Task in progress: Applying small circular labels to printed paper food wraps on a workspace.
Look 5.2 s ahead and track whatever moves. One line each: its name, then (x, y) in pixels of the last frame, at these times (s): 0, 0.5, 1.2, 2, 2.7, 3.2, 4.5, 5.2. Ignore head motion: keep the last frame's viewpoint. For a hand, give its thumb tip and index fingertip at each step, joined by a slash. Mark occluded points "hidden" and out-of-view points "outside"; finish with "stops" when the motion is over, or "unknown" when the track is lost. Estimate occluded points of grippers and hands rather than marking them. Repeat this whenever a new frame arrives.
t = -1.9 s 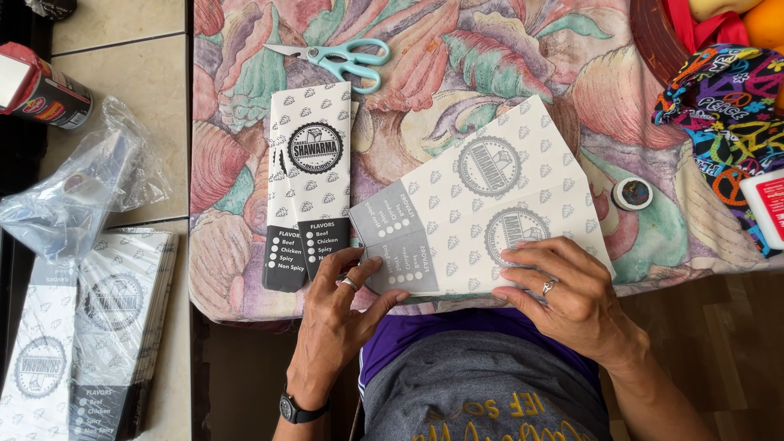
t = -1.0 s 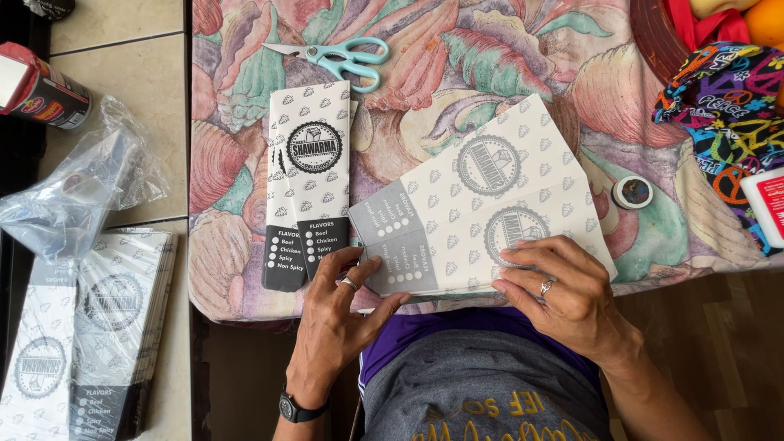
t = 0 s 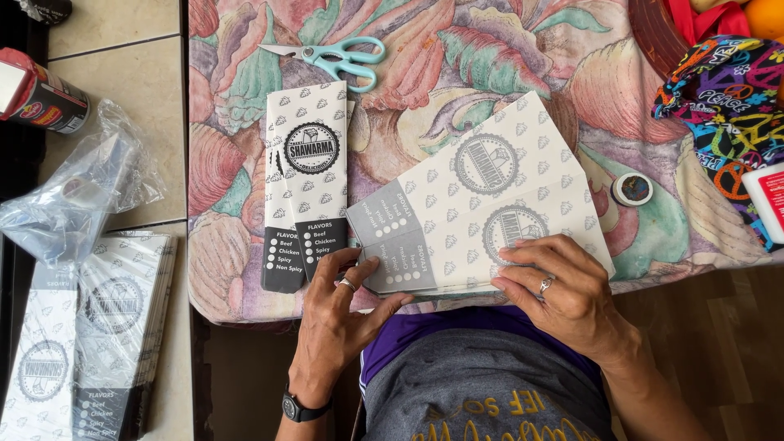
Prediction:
left hand: (407, 298)/(375, 260) (407, 287)/(372, 264) (408, 285)/(403, 274) (398, 289)/(393, 280) (383, 283)/(383, 285) (383, 278)/(383, 279) (394, 322)/(415, 279) (400, 308)/(455, 280)
right hand: (494, 274)/(502, 271) (493, 281)/(503, 275) (490, 272)/(502, 269) (445, 275)/(446, 283) (444, 274)/(449, 277) (443, 272)/(451, 271) (490, 268)/(493, 273) (492, 267)/(505, 269)

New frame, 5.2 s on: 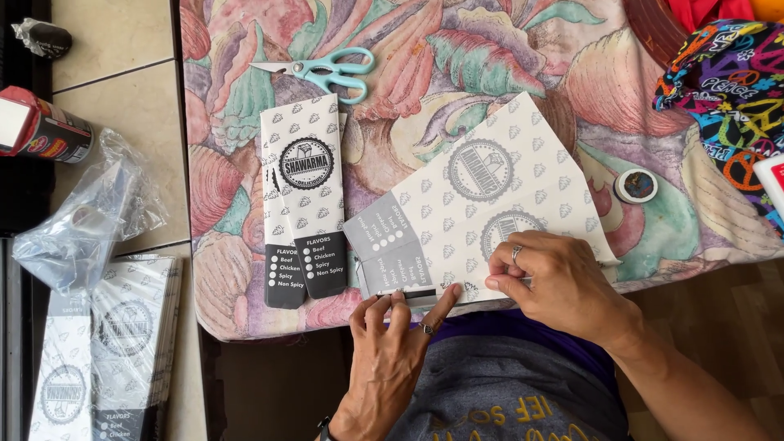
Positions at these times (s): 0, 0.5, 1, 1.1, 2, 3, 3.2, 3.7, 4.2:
small round white jar with dark lid: (636, 185) (636, 185) (636, 185) (636, 185) (636, 185) (565, 287) (548, 283) (584, 275) (502, 291)
left hand: (400, 321)/(453, 291) (415, 306)/(487, 286) (419, 301)/(500, 285) (421, 300)/(502, 282) (407, 305)/(498, 280) (419, 304)/(497, 280) (415, 306)/(494, 277) (412, 304)/(496, 277) (409, 314)/(434, 290)
right hand: (491, 275)/(504, 277) (528, 279)/(535, 273) (526, 278)/(545, 272) (541, 274)/(563, 274) (605, 267)/(605, 258) (555, 301)/(562, 282) (535, 297)/(538, 278) (574, 291)/(576, 272) (490, 310)/(494, 288)

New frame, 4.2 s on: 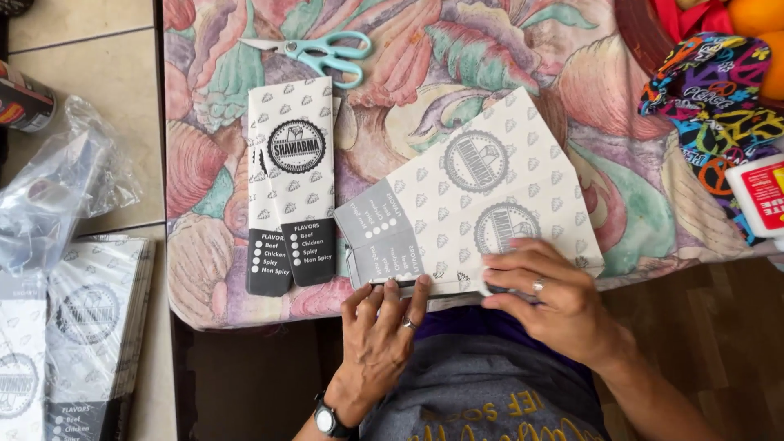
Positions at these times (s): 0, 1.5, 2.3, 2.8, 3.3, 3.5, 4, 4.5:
small round white jar with dark lid: (492, 282) (342, 280) (316, 250) stops
left hand: (397, 304)/(424, 280) (355, 294)/(343, 282) (341, 282)/(340, 272) (374, 284)/(356, 315) (428, 306)/(430, 298) (440, 306)/(430, 288) (445, 293)/(427, 261) (445, 294)/(425, 261)
right hand: (480, 300)/(485, 278) (464, 285)/(467, 278) (461, 291)/(466, 279) (459, 280)/(466, 273) (466, 262)/(471, 273) (466, 261)/(472, 283) (451, 264)/(458, 258) (440, 131)/(450, 135)

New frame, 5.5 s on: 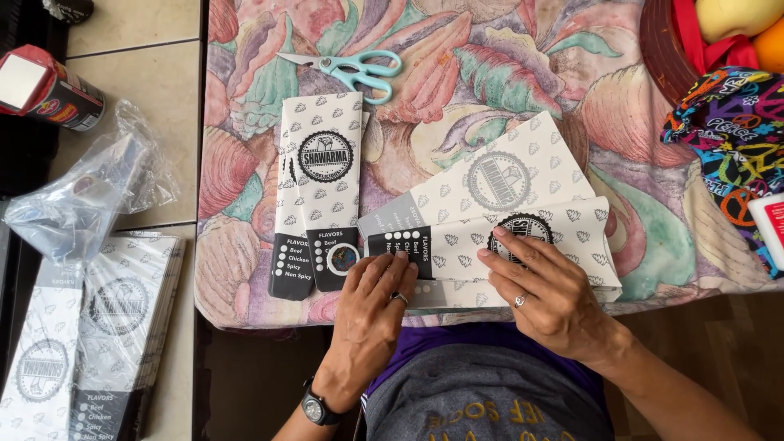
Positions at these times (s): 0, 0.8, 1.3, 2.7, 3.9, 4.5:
small round white jar with dark lid: (342, 258) (342, 258) (342, 258) (319, 268) (599, 203) (418, 239)
left hand: (396, 283)/(411, 265) (398, 283)/(416, 269) (418, 286)/(426, 260) (466, 329)/(491, 297) (453, 312)/(500, 280) (446, 312)/(496, 285)
right hand: (502, 273)/(487, 274) (586, 283)/(577, 282) (579, 286)/(576, 280) (344, 260)/(316, 268) (599, 217)/(595, 201) (426, 239)/(412, 243)

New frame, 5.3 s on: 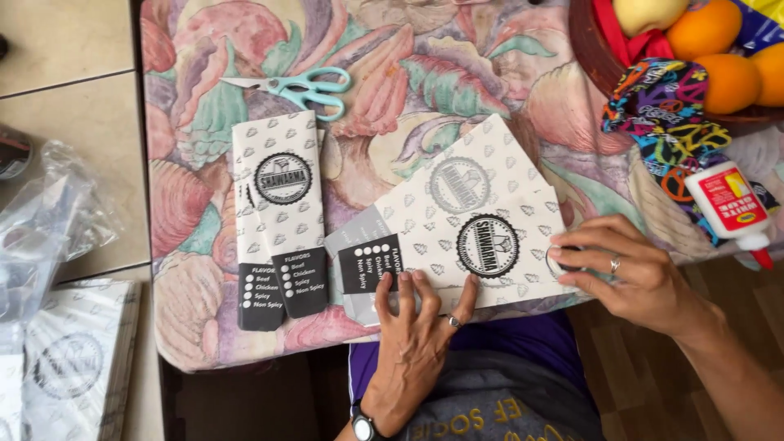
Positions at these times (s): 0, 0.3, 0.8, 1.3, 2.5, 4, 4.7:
printed shawarma paper wrap: (463, 254) (466, 264) (465, 254) (467, 257) (276, 220) (271, 232) (271, 232)
small round white jar with dark lid: (560, 258) (373, 243) (548, 178) (605, 189) stops
left hand: (428, 314)/(475, 279) (423, 316)/(474, 279) (472, 319)/(474, 278) (429, 293)/(480, 270) (319, 252)/(237, 216) (442, 322)/(429, 295) (440, 314)/(425, 300)
right hand: (557, 278)/(554, 257) (382, 265)/(367, 255) (543, 194)/(542, 177) (590, 196)/(594, 180) (596, 198)/(613, 176) (525, 296)/(518, 288) (523, 291)/(520, 285)

